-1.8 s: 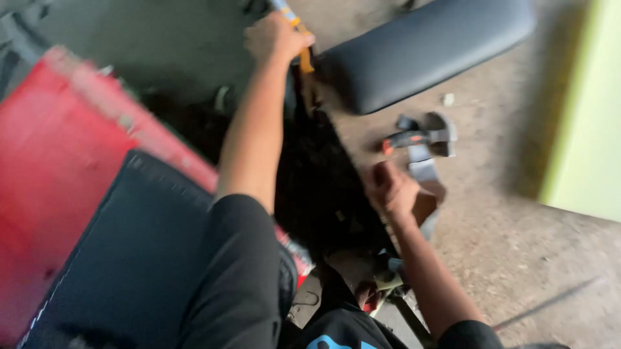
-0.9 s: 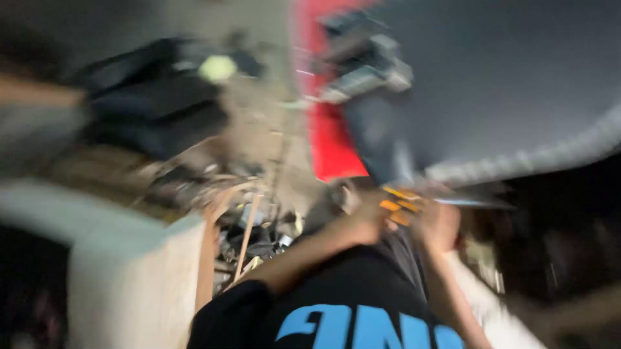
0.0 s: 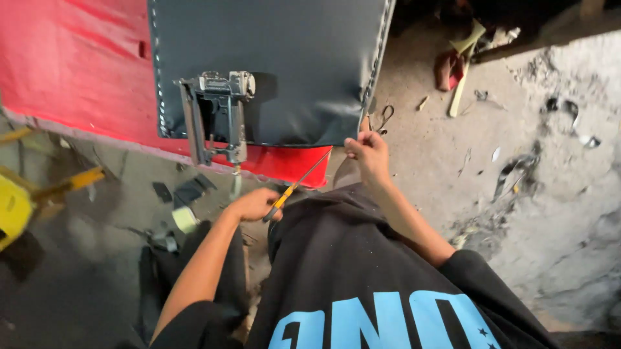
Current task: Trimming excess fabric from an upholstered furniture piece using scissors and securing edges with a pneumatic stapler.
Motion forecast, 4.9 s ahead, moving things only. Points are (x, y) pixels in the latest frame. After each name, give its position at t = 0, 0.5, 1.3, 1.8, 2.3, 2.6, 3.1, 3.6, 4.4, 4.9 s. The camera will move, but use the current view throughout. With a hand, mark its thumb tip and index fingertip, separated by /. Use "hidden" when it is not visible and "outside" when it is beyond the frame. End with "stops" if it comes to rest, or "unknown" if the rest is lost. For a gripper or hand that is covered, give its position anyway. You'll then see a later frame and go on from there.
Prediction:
orange-handled scissors: (289, 191) (308, 165) (287, 158) (122, 107) (118, 109) (123, 122) stops
small black vinyl scrap: hidden (361, 135) (368, 163) hidden hidden hidden hidden hidden hidden hidden
left hand: (284, 219)/(277, 213) (307, 189)/(298, 186) (290, 182)/(280, 180) (135, 128)/(134, 136) (137, 137)/(134, 140) (313, 159)/(314, 157) (341, 140)/(342, 141) (343, 131)/(339, 134) (340, 117)/(344, 124) (332, 117)/(335, 124)
right hand: (347, 140)/(356, 140) (344, 146)/(360, 138) (354, 175)/(369, 155) (355, 127)/(356, 129) (353, 130)/(366, 112) (347, 121)/(341, 106) (336, 126)/(330, 112) (320, 131)/(308, 145) (318, 140)/(328, 144) (314, 132)/(310, 134)

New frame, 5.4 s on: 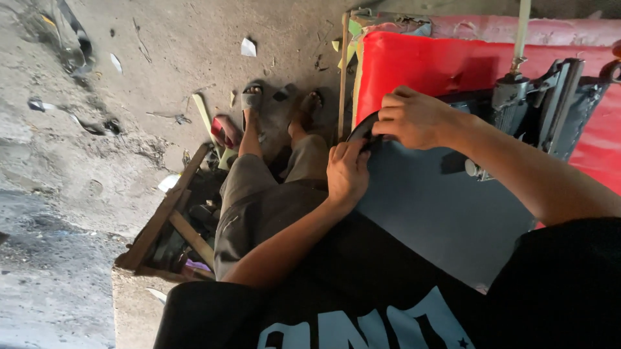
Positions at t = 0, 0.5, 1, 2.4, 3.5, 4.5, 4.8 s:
grey pneumatic stapler: (532, 111) (532, 111) (532, 111) (532, 111) (498, 138) (329, 111) (329, 111)
left hand: (367, 153)/(364, 146) (371, 150)/(364, 147) (364, 152)/(362, 152) (333, 133)/(330, 124) (489, 132)/(539, 131) (304, 117)/(305, 108) (306, 115)/(308, 109)
right hand: (380, 136)/(378, 130) (378, 134)/(385, 130) (375, 127)/(390, 132) (350, 131)/(346, 141) (358, 146)/(330, 133) (343, 137)/(324, 128) (337, 139)/(317, 128)

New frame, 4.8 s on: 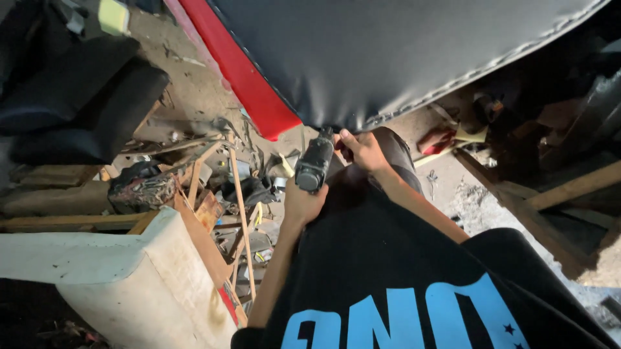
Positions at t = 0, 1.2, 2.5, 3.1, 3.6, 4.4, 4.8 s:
grey pneumatic stapler: (313, 163) (212, 134) (221, 140) (265, 153) (282, 148) (284, 150) (288, 152)
left hand: (319, 186)/(317, 181) (226, 154)/(220, 147) (228, 156)/(227, 147) (272, 168)/(268, 163) (289, 164)/(284, 145) (283, 162)/(286, 157) (292, 168)/(289, 168)
right hand: (342, 131)/(339, 152) (309, 111)/(304, 118) (310, 117)/(309, 126) (314, 120)/(312, 134) (317, 123)/(314, 138) (319, 121)/(312, 138) (320, 123)/(314, 143)

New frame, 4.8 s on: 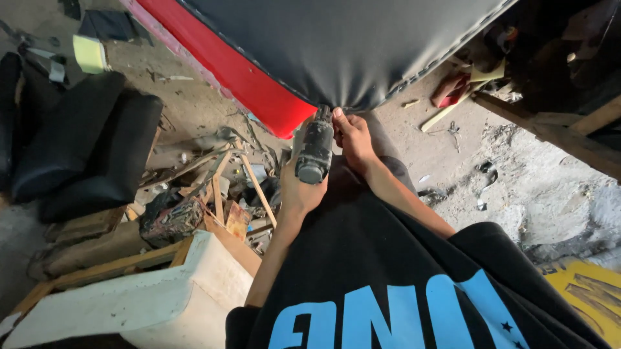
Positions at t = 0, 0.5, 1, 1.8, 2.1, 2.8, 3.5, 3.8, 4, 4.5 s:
grey pneumatic stapler: (314, 148) (327, 148) (334, 150) (284, 163) (220, 123) (201, 97) (172, 83) (207, 111) (284, 127) (353, 112)
left hand: (322, 163)/(318, 164) (337, 166)/(326, 154) (347, 172)/(329, 151) (301, 185)/(293, 185) (233, 149)/(211, 127) (187, 128)/(186, 82) (158, 111)/(159, 103) (159, 126)/(219, 87) (250, 141)/(294, 113) (336, 113)/(358, 101)
right hand: (336, 107)/(335, 130) (374, 99)/(364, 124) (376, 103)/(373, 116) (380, 105)/(375, 116) (368, 110)/(371, 114) (359, 104)/(361, 109) (360, 108)/(354, 116) (359, 114)/(361, 126) (358, 113)/(368, 116) (346, 100)/(355, 104)

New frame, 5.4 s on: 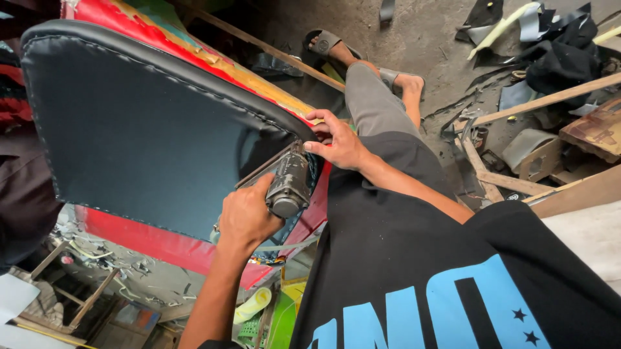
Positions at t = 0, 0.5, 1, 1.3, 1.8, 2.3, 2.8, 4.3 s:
grey pneumatic stapler: (284, 180) (284, 183) (287, 188) (288, 184) (326, 255) (351, 251) (352, 243) (215, 241)
left hand: (279, 214)/(273, 179) (279, 219)/(273, 185) (282, 220)/(276, 190) (282, 212)/(276, 188) (341, 275)/(326, 253) (370, 252)/(371, 249) (371, 244)/(375, 243) (220, 235)/(233, 246)
right hand: (306, 145)/(309, 117) (317, 135)/(310, 119) (330, 125)/(321, 111) (330, 125)/(322, 116) (293, 122)/(303, 111) (271, 57)/(276, 44) (319, 122)/(319, 104) (253, 76)/(244, 73)

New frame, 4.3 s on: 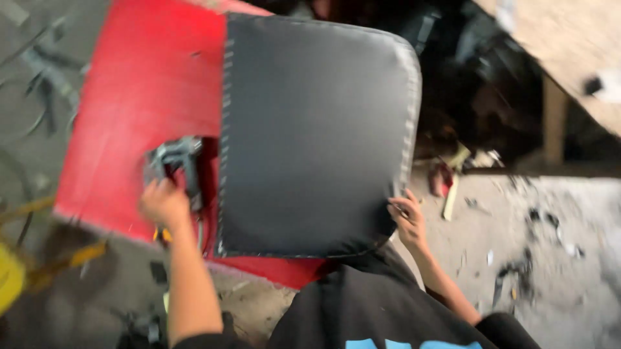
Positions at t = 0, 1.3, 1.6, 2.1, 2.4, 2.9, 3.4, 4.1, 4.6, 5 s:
orange-handled scissors: (163, 233) (131, 252) (216, 231) (352, 219) (350, 214) (351, 215) (352, 214) (341, 211) (338, 217) (338, 220)
left hand: (181, 171)/(168, 189) (159, 261)/(155, 272) (207, 255)/(212, 216) (313, 227)/(318, 215) (314, 218)/(319, 208) (315, 214)/(319, 210) (314, 216)/(318, 208) (310, 229)/(311, 215) (307, 234)/(309, 219) (306, 236)/(309, 221)
right hand: (390, 206)/(390, 200) (378, 220)/(374, 208) (377, 221)/(379, 206) (376, 225)/(392, 204) (377, 223)/(392, 203) (377, 224)/(393, 203) (376, 224)/(393, 204) (376, 219)/(377, 210) (380, 222)/(374, 217) (377, 223)/(373, 214)

